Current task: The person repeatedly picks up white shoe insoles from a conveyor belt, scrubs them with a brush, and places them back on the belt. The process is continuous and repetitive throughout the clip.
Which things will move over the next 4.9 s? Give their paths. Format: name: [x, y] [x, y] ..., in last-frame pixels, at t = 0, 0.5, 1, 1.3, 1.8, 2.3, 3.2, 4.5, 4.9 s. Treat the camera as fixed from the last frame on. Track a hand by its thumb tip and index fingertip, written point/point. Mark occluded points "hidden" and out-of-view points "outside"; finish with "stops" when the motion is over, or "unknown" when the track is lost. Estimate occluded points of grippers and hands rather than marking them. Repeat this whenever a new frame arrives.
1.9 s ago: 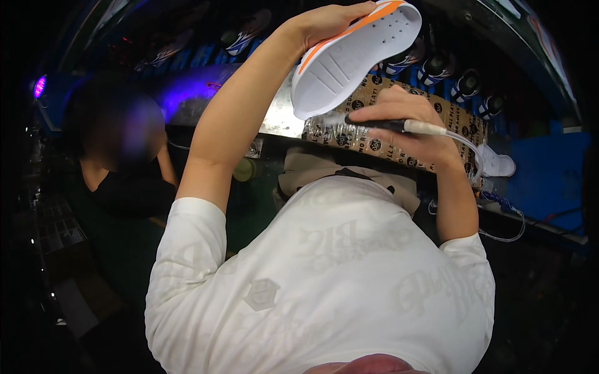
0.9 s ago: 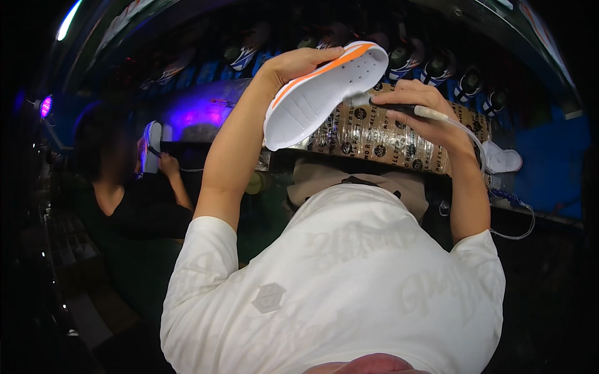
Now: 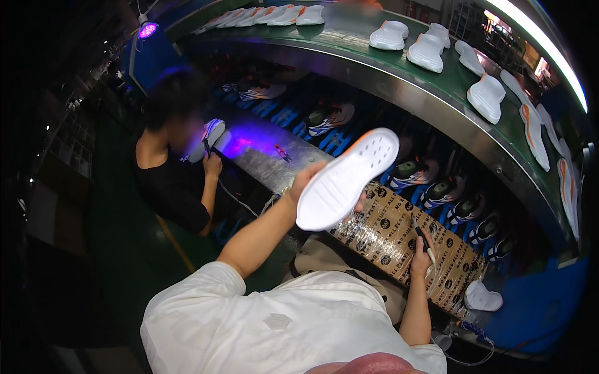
black-handled brush with hose: [422, 238] [420, 236] [417, 239] [416, 239] [420, 237] [430, 235] [382, 212] [375, 253] [395, 233]
white and orange shoe sole: [346, 180] [360, 31] stops
white and orange shoe sole: [311, 15] [311, 15] [321, 12] [318, 16] [300, 31] [347, 160] [367, 205] [389, 170] [400, 176]
left hand: [324, 158]/[364, 165] [347, 39]/[369, 48] [312, 27]/[314, 17] [309, 30]/[315, 22] [308, 35]/[285, 29] [341, 142]/[356, 141] [348, 161]/[382, 171] [411, 103]/[439, 136] [434, 132]/[444, 156]
right hand: [419, 237]/[421, 231] [418, 238]/[420, 231] [416, 242]/[417, 235] [415, 242]/[417, 235] [417, 237]/[419, 231] [426, 233]/[426, 225] [376, 217]/[374, 202] [370, 251]/[364, 234] [382, 242]/[381, 224]

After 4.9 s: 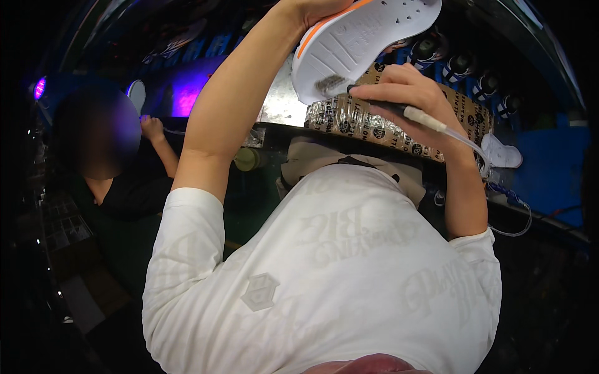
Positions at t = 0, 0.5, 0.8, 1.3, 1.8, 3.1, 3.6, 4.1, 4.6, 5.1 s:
black-handled brush with hose: [382, 102] [392, 95] [400, 78] [398, 84] [411, 71] [409, 101] [409, 104] [407, 99] [417, 85] [367, 49]
white and orange shoe sole: [360, 39] [343, 56] [330, 69] [313, 76] [293, 74] outside stops
white and orange shoe sole: hidden hidden hidden hidden hidden outside outside outside [311, 111] [332, 93]
left hand: outside/[403, 2] [373, 6]/[379, 25] [351, 15]/[361, 40] [327, 32]/[338, 50] [270, 53]/[304, 46] outside outside [94, 34]/[85, 46] [285, 64]/[291, 52] [293, 68]/[344, 66]
right hand: [371, 118]/[360, 96] [380, 104]/[369, 85] [386, 97]/[375, 77] [389, 89]/[378, 68] [405, 76]/[402, 62] [407, 103]/[407, 94] [404, 105]/[405, 94] [401, 99]/[403, 90] [414, 83]/[412, 76] [358, 55]/[355, 44]

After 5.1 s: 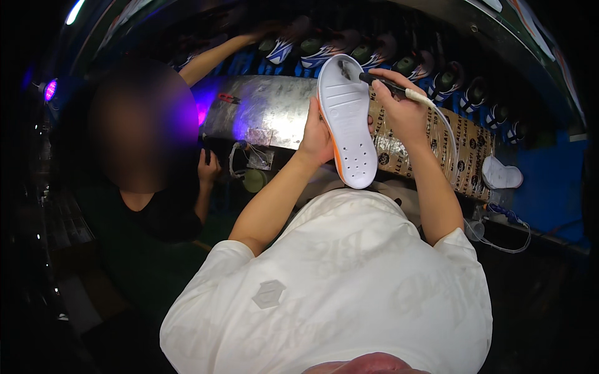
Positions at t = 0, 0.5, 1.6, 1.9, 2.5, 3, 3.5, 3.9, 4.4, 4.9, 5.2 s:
black-handled brush with hose: [382, 82] [358, 119] [364, 142] [371, 140] [386, 132] [409, 104] [416, 125] [412, 132] stops
white and orange shoe sole: [346, 122] [343, 109] [356, 69] [365, 79] [340, 88] [302, 75] [302, 139] [314, 7] outside stops
left hand: [310, 95]/[358, 95] [305, 84]/[345, 74] [333, 14]/[379, 29] [379, 29]/[393, 55] [356, 45]/[361, 64] [270, 50]/[309, 51] [267, 126]/[308, 127] outside outside outside outside
right hand: [373, 88]/[370, 77] [355, 128]/[344, 113] [359, 154]/[346, 139] [370, 151]/[357, 139] [382, 137]/[369, 122] [401, 113]/[396, 96] [412, 127]/[412, 119] [408, 133]/[408, 125] stops

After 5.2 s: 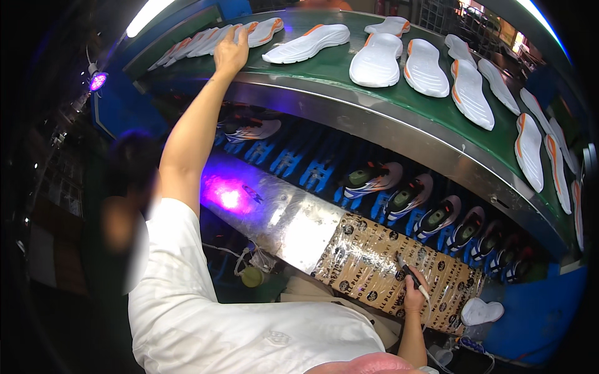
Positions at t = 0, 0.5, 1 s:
white and orange shoe sole: [241, 35] [226, 39] [221, 89]
left hand: [252, 34]/[241, 28] [225, 48]/[221, 54] [186, 124]/[185, 115]

